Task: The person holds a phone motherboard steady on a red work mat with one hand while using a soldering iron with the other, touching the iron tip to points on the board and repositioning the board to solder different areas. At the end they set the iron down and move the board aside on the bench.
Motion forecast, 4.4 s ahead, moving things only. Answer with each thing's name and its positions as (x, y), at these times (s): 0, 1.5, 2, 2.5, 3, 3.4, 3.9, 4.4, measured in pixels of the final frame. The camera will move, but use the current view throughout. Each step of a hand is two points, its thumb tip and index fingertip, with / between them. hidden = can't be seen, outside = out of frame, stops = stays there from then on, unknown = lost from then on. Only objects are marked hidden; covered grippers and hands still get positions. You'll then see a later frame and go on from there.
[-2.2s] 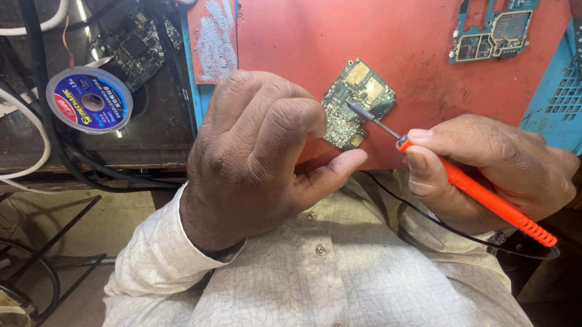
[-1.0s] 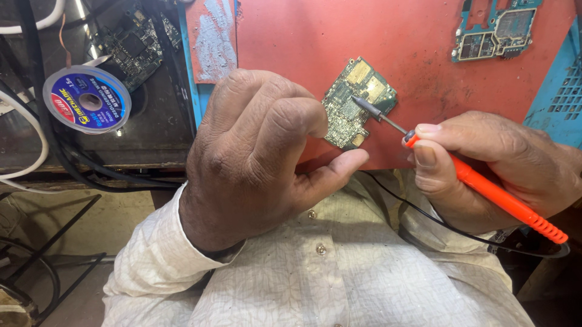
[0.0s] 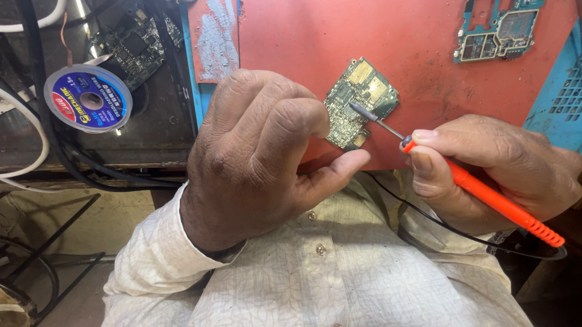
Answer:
green phone motherboard: (358, 103) (374, 74) (356, 87) (357, 75) stops
orange-handled soldering iron: (458, 176) (496, 177) (467, 170) (436, 176) (427, 178) (430, 177) (438, 174) (434, 176)
left hand: (360, 153)/(318, 120) (353, 134)/(353, 10) (323, 126)/outside (327, 127)/(293, 30) (332, 128)/(299, 33) (331, 129)/(298, 35) (334, 128)/(299, 39) (331, 129)/(301, 38)
right hand: (410, 160)/(427, 133) (489, 164)/(495, 140) (434, 156)/(461, 131) (404, 144)/(419, 134) (399, 146)/(417, 134) stops

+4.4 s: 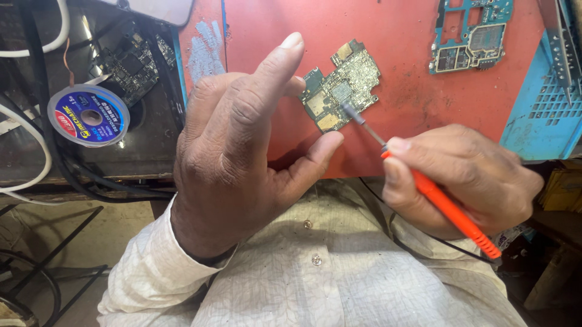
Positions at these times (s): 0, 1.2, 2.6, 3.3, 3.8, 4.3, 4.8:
orange-handled soldering iron: (421, 182) (432, 173) (430, 171) (424, 165) (418, 167) (421, 164) (415, 166)
left hand: (320, 138)/(283, 56) (323, 137)/(282, 59) (320, 139)/(283, 59) (320, 141)/(289, 60) (330, 137)/(291, 57) stops
right hand: (390, 155)/(405, 143) (391, 149)/(406, 134) (384, 152)/(411, 128) (384, 153)/(400, 137) (382, 150)/(402, 135) stops

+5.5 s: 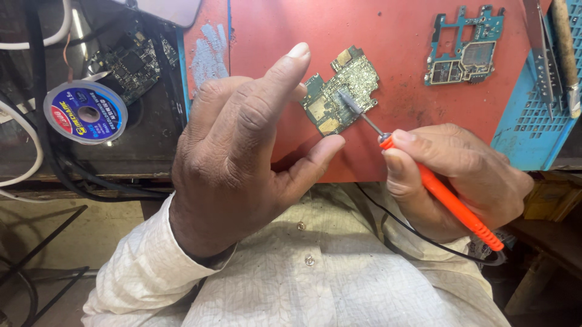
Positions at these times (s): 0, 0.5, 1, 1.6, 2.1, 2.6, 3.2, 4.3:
green phone motherboard: (340, 93) (341, 92) (344, 91) (325, 94) (340, 93) (339, 91) (338, 87) (362, 132)
orange-handled soldering iron: (421, 173) (418, 170) (411, 171) (375, 169) (401, 165) (400, 157) (402, 146) (504, 189)
left hand: (326, 141)/(290, 64) (327, 140)/(292, 63) (318, 138)/(283, 63) (296, 135)/(246, 62) (318, 128)/(278, 57) (319, 122)/(283, 49) (324, 117)/(294, 33) outside
right hand: (395, 147)/(413, 137) (387, 144)/(406, 131) (365, 153)/(381, 143) (341, 153)/(368, 137) (367, 139)/(383, 133) (371, 132)/(386, 125) (377, 119)/(390, 115) (498, 182)/(532, 172)

